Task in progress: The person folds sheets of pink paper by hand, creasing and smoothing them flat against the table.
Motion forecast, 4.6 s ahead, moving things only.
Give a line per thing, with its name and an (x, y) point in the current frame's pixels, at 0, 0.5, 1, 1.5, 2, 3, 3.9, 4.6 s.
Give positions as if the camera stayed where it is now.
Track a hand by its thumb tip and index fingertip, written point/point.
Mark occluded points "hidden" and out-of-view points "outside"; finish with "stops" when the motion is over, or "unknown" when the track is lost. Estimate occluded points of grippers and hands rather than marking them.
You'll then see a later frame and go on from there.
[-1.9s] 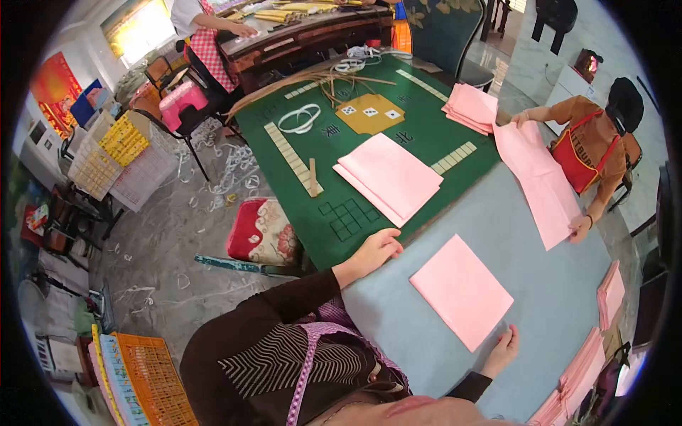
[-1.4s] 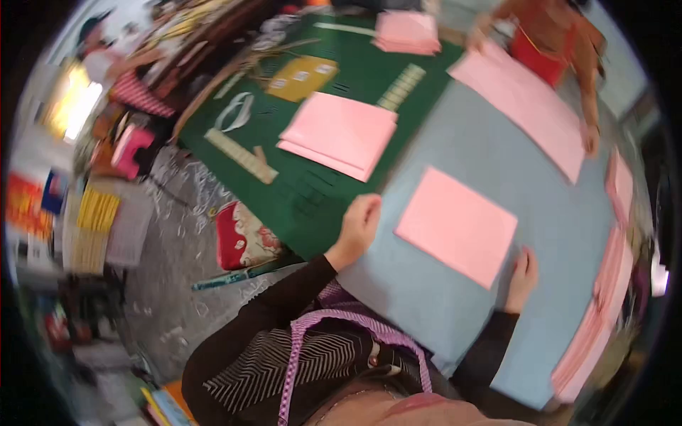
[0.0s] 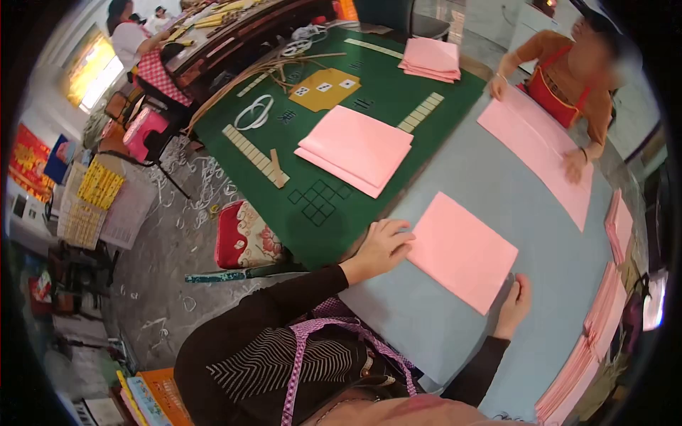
left hand: (407, 248)/(412, 239) (406, 246)/(410, 237) (406, 246)/(408, 238) (406, 245)/(408, 238) (406, 246)/(408, 238) (406, 245)/(408, 238) (405, 245)/(408, 237) (404, 278)/(416, 257)
right hand: (517, 284)/(519, 275) (518, 285)/(521, 276) (519, 285)/(520, 277) (519, 285)/(520, 276) (519, 285)/(520, 277) (518, 285)/(519, 278) (519, 285)/(520, 278) (485, 294)/(497, 275)

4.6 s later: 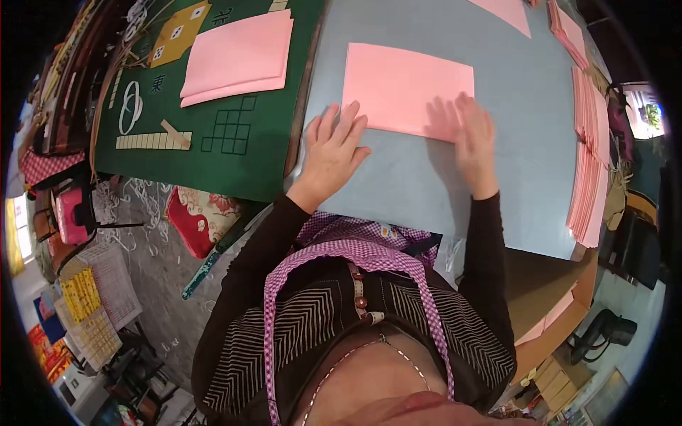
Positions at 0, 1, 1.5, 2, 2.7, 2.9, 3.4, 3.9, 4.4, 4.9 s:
left hand: (363, 149)/(362, 120) (366, 149)/(360, 119) (365, 149)/(359, 119) (364, 152)/(353, 119) (436, 160)/(428, 111) (435, 161)/(430, 111) (381, 149)/(360, 101) (366, 146)/(343, 103) stops
right hand: (463, 125)/(466, 99) (426, 156)/(444, 123) (423, 127)/(439, 90) (404, 97)/(410, 66) (447, 93)/(459, 71) unknown

